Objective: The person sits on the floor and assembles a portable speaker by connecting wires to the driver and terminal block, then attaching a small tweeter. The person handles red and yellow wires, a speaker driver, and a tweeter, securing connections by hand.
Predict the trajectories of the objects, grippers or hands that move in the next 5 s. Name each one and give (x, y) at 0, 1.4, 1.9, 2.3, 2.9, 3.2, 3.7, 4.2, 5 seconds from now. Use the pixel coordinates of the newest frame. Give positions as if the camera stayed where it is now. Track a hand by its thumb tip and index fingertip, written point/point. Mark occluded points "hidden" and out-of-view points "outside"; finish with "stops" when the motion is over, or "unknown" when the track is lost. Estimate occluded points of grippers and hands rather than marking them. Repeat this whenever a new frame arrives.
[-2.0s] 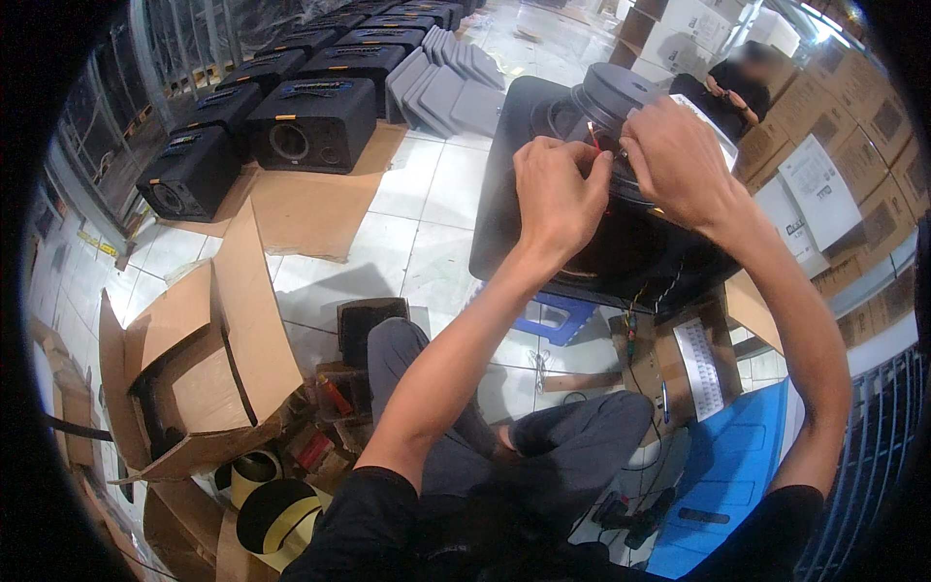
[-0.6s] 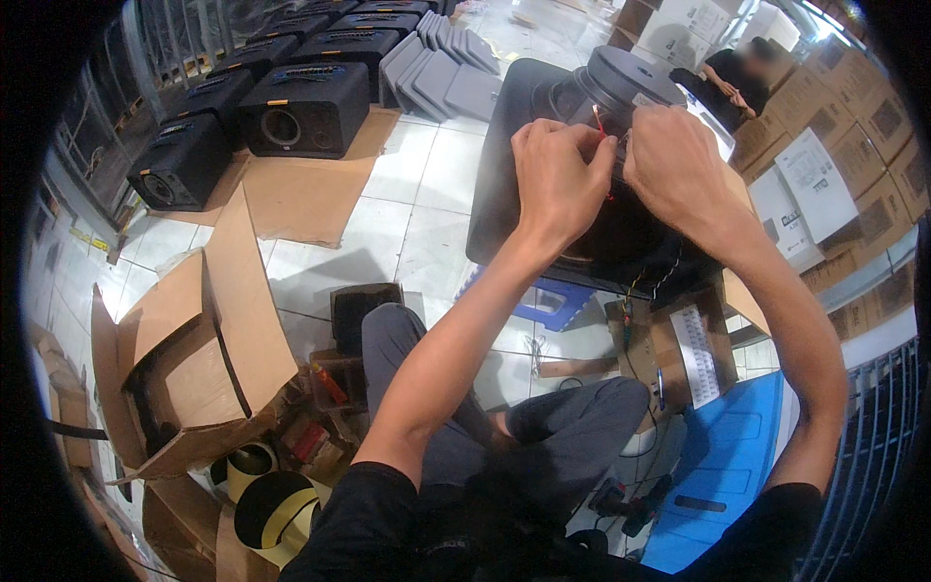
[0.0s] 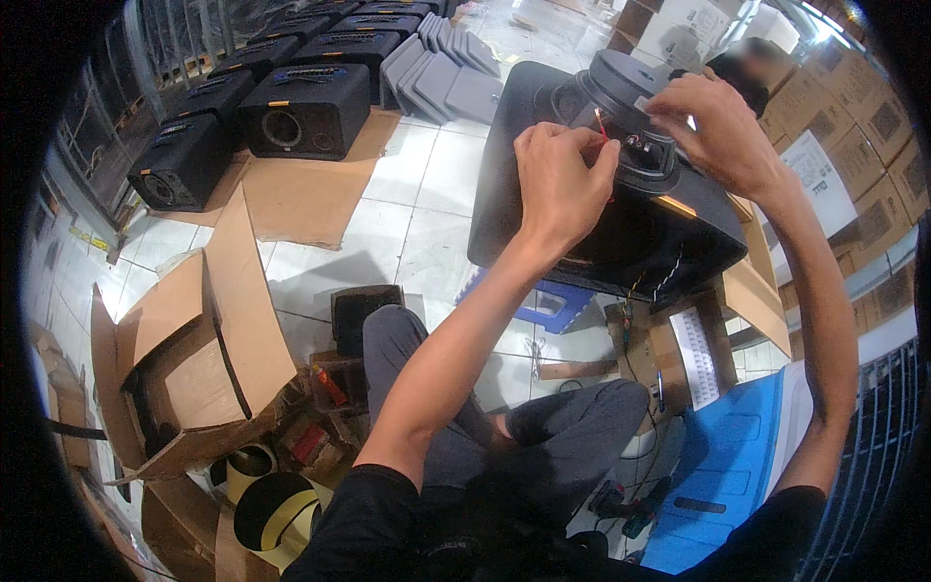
red and black twisted wire: (602, 131) (627, 136) (629, 149) (631, 144) (635, 151) stops
left hand: (616, 146)/(596, 147) (626, 158)/(615, 147) (624, 160)/(621, 150) (627, 160)/(624, 147) (626, 168)/(629, 153) stops
right hand: (661, 117)/(657, 106) (661, 118)/(658, 125) (662, 147)/(648, 134) (652, 137)/(648, 130) (654, 166)/(660, 159) (658, 176)/(668, 170) (655, 148)/(653, 137) (649, 134)/(657, 157) (657, 153)/(661, 139)

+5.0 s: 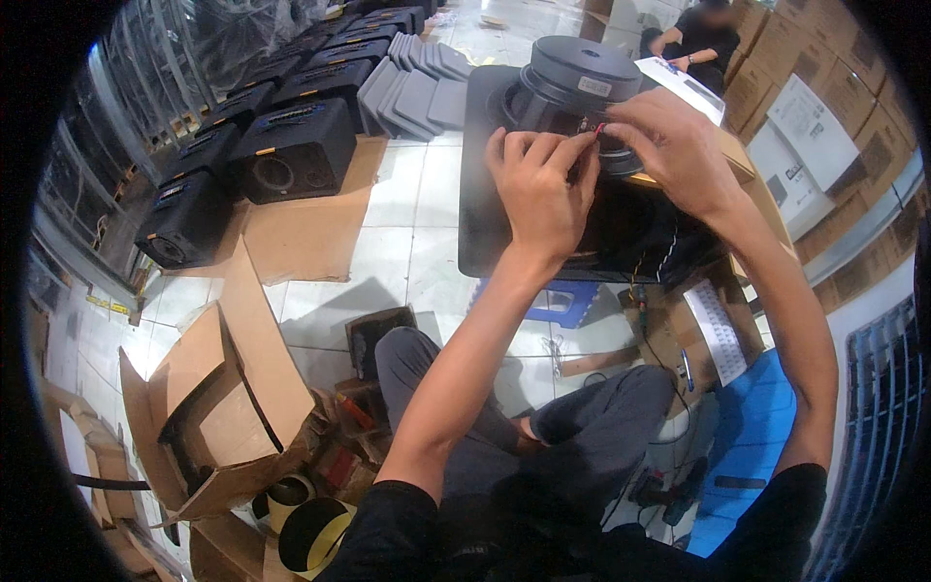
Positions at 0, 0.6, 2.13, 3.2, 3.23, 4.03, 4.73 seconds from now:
red and black twisted wire: (598, 132) (598, 135) (592, 145) (583, 168) stops
left hand: (592, 151)/(589, 138) (590, 152)/(588, 138) (591, 158)/(588, 141) (502, 288)/(512, 267) (495, 304)/(503, 283) (368, 437)/(364, 437) (202, 420)/(194, 420)
right hand: (617, 132)/(619, 116) (607, 130)/(611, 133) (608, 132)/(597, 118) (654, 355)/(655, 355) (652, 366)/(653, 367) (635, 377)/(642, 376) (630, 382)/(642, 378)

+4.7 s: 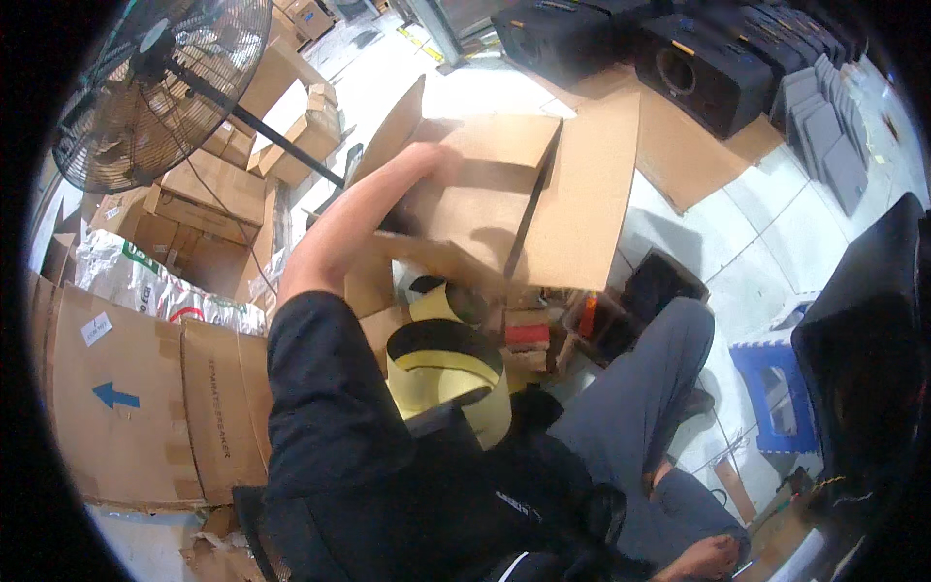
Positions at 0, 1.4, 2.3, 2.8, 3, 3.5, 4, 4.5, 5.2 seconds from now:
small round tweeter: hidden hidden (626, 212) (786, 467) (784, 479) (741, 489) (720, 508) (719, 541) hidden
left hand: (457, 186)/(448, 179) (524, 152)/(514, 135) (600, 200)/(611, 190) (784, 465)/(796, 450) (777, 471)/(792, 456) (734, 456)/(766, 450) (723, 477)/(753, 465) (747, 507)/(761, 505) (697, 470)/(707, 469)
right hand: (728, 532)/(734, 540) (732, 528)/(739, 528) (745, 510)/(753, 506) (754, 527)/(827, 502) (758, 529)/(820, 514) (774, 548)/(799, 533) (765, 541)/(777, 530) outside/(784, 537) unknown

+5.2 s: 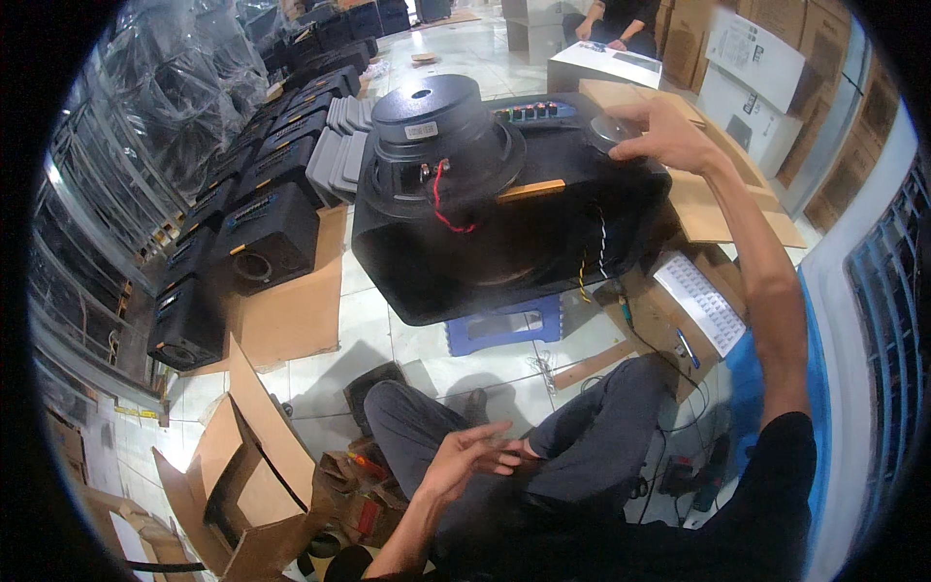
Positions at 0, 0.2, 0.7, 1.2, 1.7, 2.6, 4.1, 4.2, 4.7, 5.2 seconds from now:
left hand: (494, 439)/(507, 424) (485, 449)/(496, 434) (506, 452)/(518, 437) (507, 439)/(516, 423) (603, 261)/(595, 264) (598, 250)/(602, 261) (592, 241)/(602, 242) (592, 243)/(599, 248) (587, 242)/(599, 247) (622, 261)/(612, 269)
right hand: (617, 155)/(608, 119) (618, 160)/(608, 123) (616, 161)/(611, 120) (607, 270)/(606, 271) (604, 295)/(604, 297) (620, 276)/(618, 275) (618, 288)/(619, 286) (628, 279)/(626, 278) (624, 288)/(622, 285) (628, 293)/(627, 291)

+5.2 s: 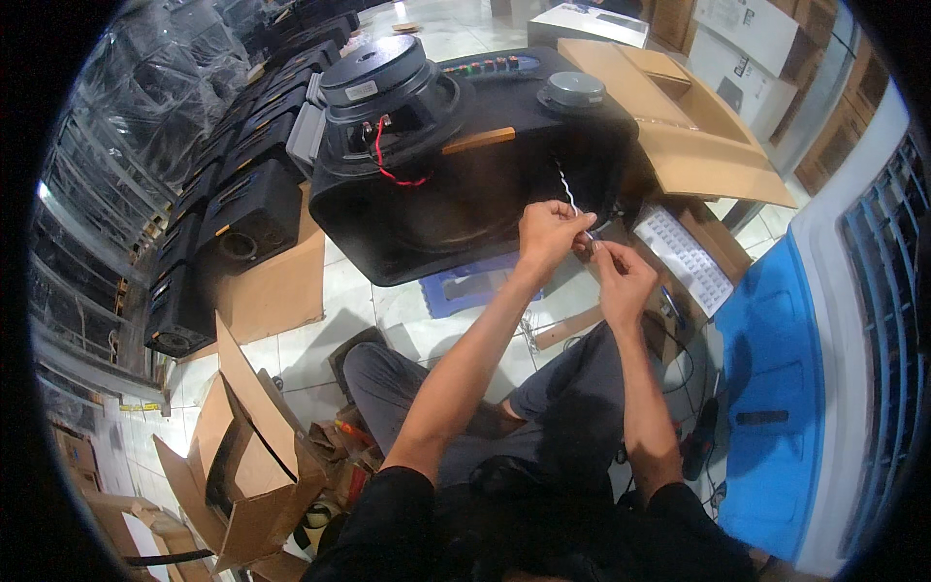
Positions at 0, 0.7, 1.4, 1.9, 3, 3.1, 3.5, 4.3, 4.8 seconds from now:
white and black twisted wire: (572, 199) (552, 191) (559, 183) (582, 169) (582, 129) (584, 131) (594, 146) (576, 132) (595, 120)
left hand: (592, 213)/(583, 222) (534, 211)/(535, 212) (557, 206)/(554, 189) (583, 172)/(572, 152) (576, 118)/(572, 86) (571, 116)/(570, 73) (596, 109)/(589, 64) (594, 104)/(574, 69) (592, 128)/(578, 84)
right hand: (600, 246)/(599, 244) (635, 222)/(633, 223) (617, 220)/(621, 186) (590, 175)/(582, 159) (587, 106)/(591, 108) (590, 107)/(595, 110) (615, 146)/(612, 142) (594, 100)/(590, 96) (602, 109)/(604, 110)

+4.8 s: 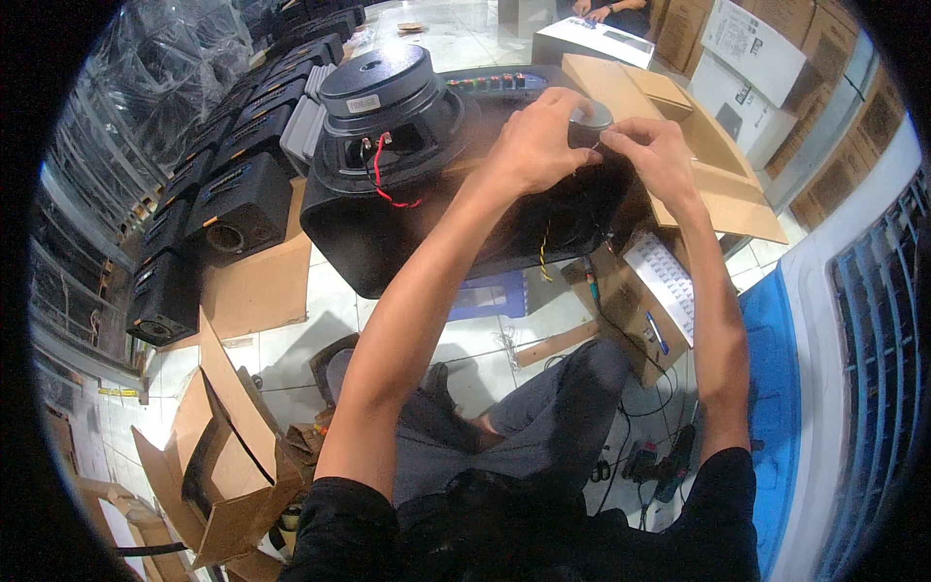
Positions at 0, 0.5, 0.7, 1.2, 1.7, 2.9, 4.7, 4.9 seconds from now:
left hand: (594, 157)/(584, 110) (596, 153)/(597, 114) (595, 153)/(596, 112) (596, 157)/(594, 112) (598, 156)/(597, 111) (608, 161)/(602, 116) (603, 174)/(601, 130) (601, 174)/(600, 130)
right hand: (606, 139)/(607, 139) (610, 135)/(609, 142) (610, 133)/(608, 140) (615, 147)/(615, 147) (618, 161)/(618, 151) (619, 138)/(627, 150) (623, 160)/(617, 153) (622, 162)/(618, 157)

